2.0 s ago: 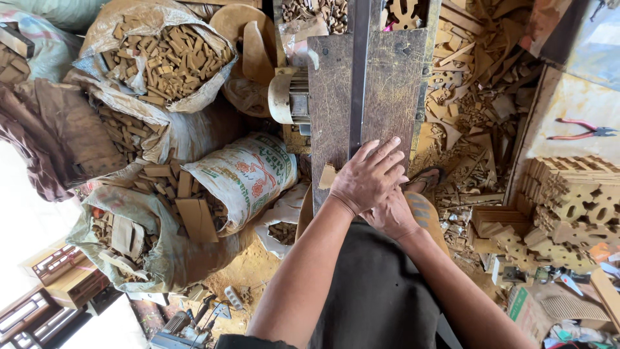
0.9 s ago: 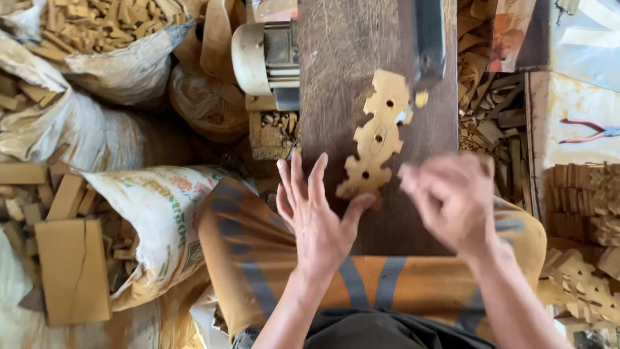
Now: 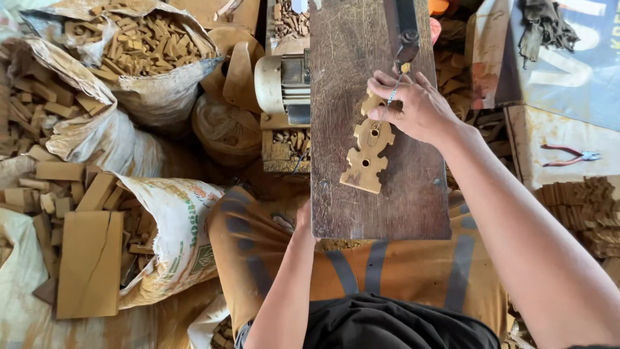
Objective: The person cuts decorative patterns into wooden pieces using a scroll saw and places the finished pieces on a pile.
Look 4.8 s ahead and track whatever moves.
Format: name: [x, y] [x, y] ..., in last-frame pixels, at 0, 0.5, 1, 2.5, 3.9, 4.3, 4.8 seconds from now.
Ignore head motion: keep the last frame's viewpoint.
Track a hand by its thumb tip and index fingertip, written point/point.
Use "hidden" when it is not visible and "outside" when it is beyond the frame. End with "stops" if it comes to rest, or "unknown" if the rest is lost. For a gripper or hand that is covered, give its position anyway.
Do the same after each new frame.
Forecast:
left hand: [306, 211]/[310, 210] [300, 211]/[304, 208] [301, 212]/[304, 208] [367, 193]/[359, 167] [385, 187]/[373, 168] [386, 185]/[376, 167] [388, 182]/[377, 165]
right hand: [363, 113]/[367, 80] [365, 111]/[368, 80] [367, 112]/[371, 83] [364, 116]/[365, 83] [367, 117]/[352, 86] [383, 111]/[351, 85] [370, 109]/[347, 82]

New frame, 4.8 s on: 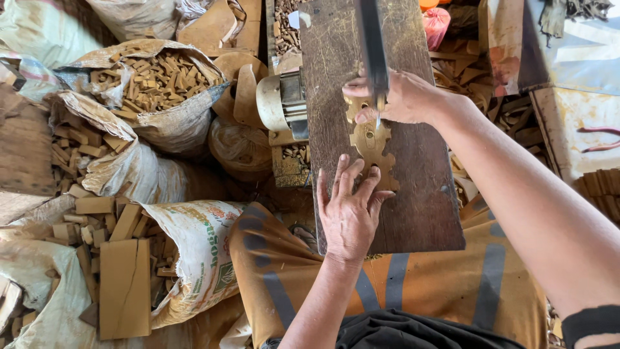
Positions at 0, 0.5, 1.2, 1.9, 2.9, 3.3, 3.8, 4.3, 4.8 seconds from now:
carved wooden piece with three holes: [369, 137] [366, 135] [363, 136] [360, 138] [359, 146] [359, 147] [359, 149] [363, 152] [369, 154]
left hand: [391, 189]/[379, 173] [399, 189]/[378, 171] [366, 172]/[372, 173] [311, 148]/[332, 125] [320, 170]/[330, 158] [325, 182]/[327, 159] [324, 194]/[326, 176] [348, 212]/[340, 192] [382, 215]/[367, 194]
right hand: [368, 115]/[342, 92] [349, 118]/[346, 84] [373, 185]/[389, 162] [389, 179]/[393, 149] [407, 157]/[392, 132] [404, 153]/[390, 130] [392, 139]/[384, 125] [379, 129]/[375, 119] [373, 126]/[365, 119]

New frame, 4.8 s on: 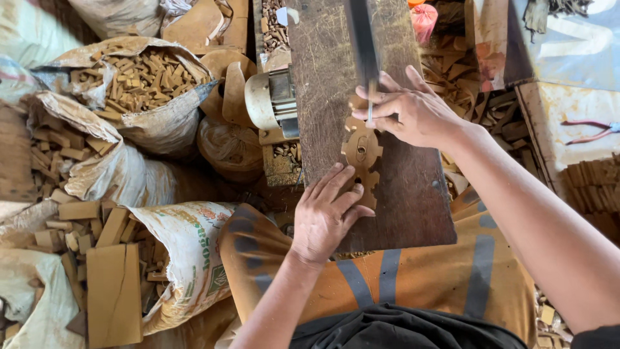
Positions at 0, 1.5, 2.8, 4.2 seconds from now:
carved wooden piece with three holes: [361, 150] [363, 144] [361, 136] [357, 133]
left hand: [376, 212]/[361, 190] [391, 197]/[374, 180] [391, 188]/[373, 172] [331, 124]/[332, 108]
right hand: [365, 123]/[357, 115] [358, 121]/[354, 116] [358, 109]/[354, 106] [370, 181]/[384, 146]

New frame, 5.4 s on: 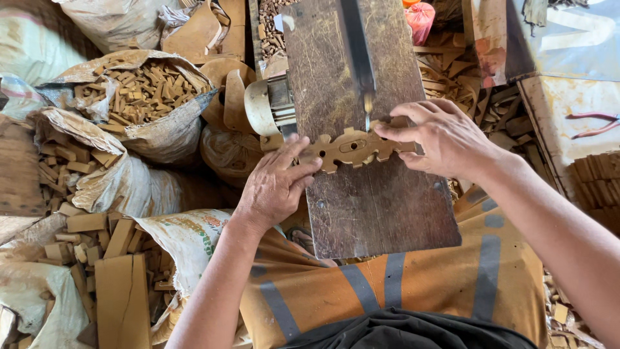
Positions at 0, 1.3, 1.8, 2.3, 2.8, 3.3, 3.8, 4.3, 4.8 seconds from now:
carved wooden piece with three holes: [354, 146] [361, 154] [363, 155] [366, 153] [367, 151] [365, 148] [364, 145] [368, 148] [364, 144]
left hand: [313, 177]/[321, 166] [350, 213]/[349, 199] [363, 214]/[361, 202] [386, 211]/[378, 200] [397, 205]/[384, 195] [394, 203]/[383, 194] [386, 198]/[379, 192] [388, 204]/[379, 195] [383, 199]/[374, 191]
right hand: [403, 157]/[382, 132] [388, 119]/[359, 122] [391, 114]/[361, 125] [385, 110]/[353, 126] [381, 106]/[349, 122] [375, 102]/[347, 122] [378, 103]/[351, 118] stops

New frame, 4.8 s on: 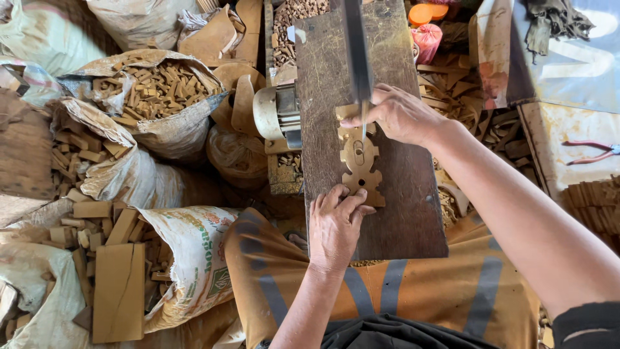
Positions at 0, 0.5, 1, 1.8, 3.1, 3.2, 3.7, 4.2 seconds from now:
carved wooden piece with three holes: [358, 152] [358, 148] [404, 143] [373, 155] [376, 143] [376, 139] [368, 139] [372, 149]
left hand: [372, 205]/[365, 197] [370, 204]/[370, 197] [315, 204]/[318, 199] [279, 189]/[272, 184] [460, 5]/[426, 50] [454, 14]/[436, 32] outside [343, 148]/[350, 145]
right hand: [375, 114]/[348, 127] [364, 120]/[343, 121] [406, 117]/[391, 109] [365, 140]/[364, 126] [375, 178]/[376, 165] [370, 178]/[372, 162] [336, 181]/[396, 149] [359, 184]/[399, 142]

